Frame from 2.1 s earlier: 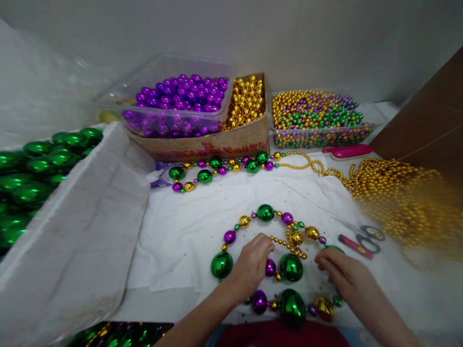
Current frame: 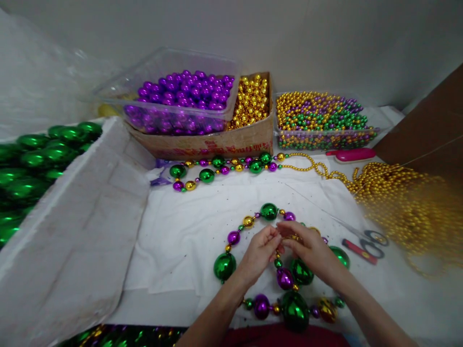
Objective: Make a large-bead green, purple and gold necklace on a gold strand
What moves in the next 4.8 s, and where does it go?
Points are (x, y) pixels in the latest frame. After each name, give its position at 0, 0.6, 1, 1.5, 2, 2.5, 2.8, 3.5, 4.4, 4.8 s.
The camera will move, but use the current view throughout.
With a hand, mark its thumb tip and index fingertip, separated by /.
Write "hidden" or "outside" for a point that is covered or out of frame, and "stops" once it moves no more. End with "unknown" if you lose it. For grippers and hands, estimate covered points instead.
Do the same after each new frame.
large-bead green, purple and gold necklace: (301, 270) (284, 275) (283, 279) (296, 272) (293, 272) (293, 275) (296, 276) (296, 278) (300, 273) (296, 271)
left hand: (284, 236)/(281, 242) (279, 236)/(277, 244) (276, 237)/(274, 242) (285, 257)/(284, 251) (278, 236)/(276, 243) (287, 247)/(284, 253) (288, 248)/(285, 253) (299, 265)/(308, 260) (295, 254)/(287, 253) (293, 248)/(284, 246)
right hand: (284, 239)/(276, 227) (282, 244)/(277, 249) (282, 251)/(276, 257) (286, 250)/(293, 254) (294, 252)/(286, 255) (296, 265)/(282, 257) (292, 265)/(289, 273) (304, 263)/(296, 256) (301, 259)/(300, 266) (290, 259)/(287, 257)

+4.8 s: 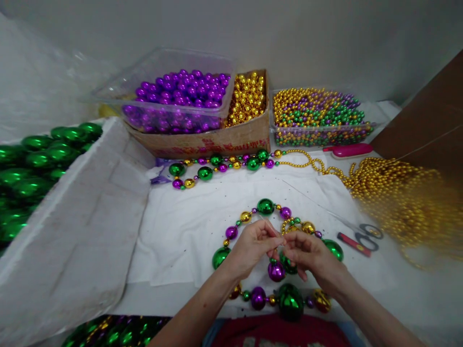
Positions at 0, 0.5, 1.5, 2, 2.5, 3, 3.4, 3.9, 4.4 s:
left hand: (285, 240)/(277, 239) (279, 241)/(284, 247) (269, 232)/(274, 234) (268, 239)/(277, 238) (270, 245)/(281, 243) (270, 241)/(278, 242) (265, 243)/(264, 246) (244, 239)/(243, 246) (255, 229)/(252, 236)
right hand: (282, 251)/(280, 250) (281, 245)/(284, 248) (280, 232)/(277, 235) (275, 236)/(274, 238) (286, 238)/(281, 239) (282, 237)/(278, 240) (287, 237)/(292, 250) (306, 244)/(312, 255) (297, 237)/(303, 247)

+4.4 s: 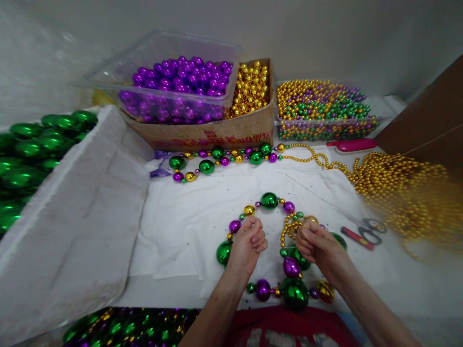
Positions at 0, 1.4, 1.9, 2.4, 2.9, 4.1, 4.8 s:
large-bead green, purple and gold necklace: (298, 257) (303, 251) (298, 252) (295, 250) (295, 249) (288, 245) (285, 248)
left hand: (260, 222)/(257, 229) (291, 233)/(288, 233) (280, 216)/(283, 224) (280, 232)/(280, 231) (278, 227)/(286, 226) (271, 224)/(273, 226) (261, 219)/(259, 229)
right hand: (304, 230)/(310, 240) (283, 214)/(284, 221) (285, 233)/(289, 240) (286, 232)/(279, 231) (281, 228)/(284, 235) (297, 220)/(296, 223) (312, 226)/(317, 232)

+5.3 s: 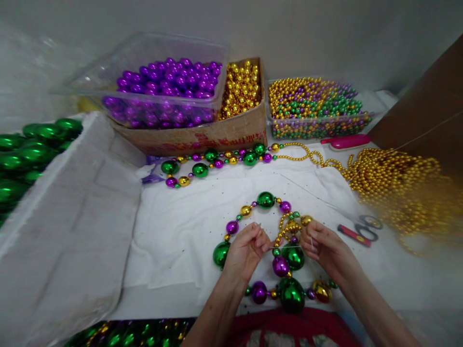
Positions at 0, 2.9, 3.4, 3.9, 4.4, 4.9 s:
large-bead green, purple and gold necklace: (293, 256) (301, 245) (283, 238) (266, 232) (252, 227) (270, 237)
black-handled scissors: (361, 225) (361, 225) (361, 225) (350, 213) (354, 220) (372, 278)
left hand: (261, 227)/(254, 238) (302, 229)/(298, 213) unknown
right hand: (311, 233)/(315, 239) (307, 219)/(299, 224) (315, 206)/(309, 201) (361, 224)/(352, 214) (368, 230)/(357, 218) (373, 297)/(359, 273)

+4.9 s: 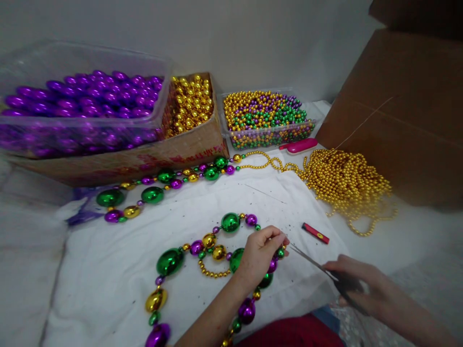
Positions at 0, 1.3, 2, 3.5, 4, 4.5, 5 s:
large-bead green, purple and gold necklace: (236, 260) (236, 258) (231, 256) (245, 262) (240, 261) (240, 258) (240, 254)
black-handled scissors: (331, 275) (323, 274) (328, 223) (324, 219) stops
red lighter: (315, 233) (315, 233) (315, 233) hidden (327, 262) (306, 268) (296, 262)
left hand: (287, 236)/(288, 245) (295, 244)/(290, 253) (286, 235)/(283, 242) (369, 305)/(361, 289) (294, 277)/(287, 271) (284, 255)/(283, 253) (281, 256)/(281, 254)
right hand: (334, 293)/(322, 272) (325, 293)/(311, 275) (333, 230)/(324, 220) (378, 232)/(381, 228) (319, 265)/(315, 259) (306, 249)/(289, 271) (298, 260)/(290, 265)

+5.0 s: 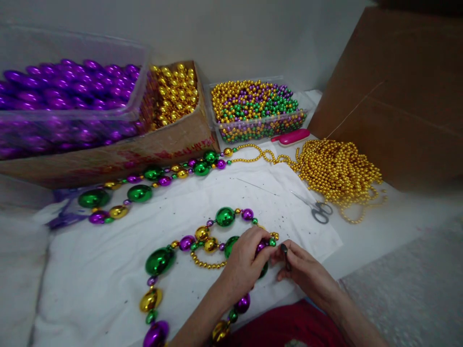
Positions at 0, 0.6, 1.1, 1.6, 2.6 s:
large-bead green, purple and gold necklace: (231, 249) (228, 249) (227, 249) (227, 249) (168, 280)
red lighter: (285, 254) (283, 260) (279, 259) (279, 259) (298, 294)
left hand: (272, 248)/(272, 246) (274, 255)/(272, 250) (273, 256)/(272, 251) (272, 257)/(270, 252) (132, 263)/(158, 249)
right hand: (289, 251)/(281, 256) (284, 246)/(280, 265) (283, 248)/(283, 262) (282, 247)/(282, 260) (217, 251)/(215, 251)

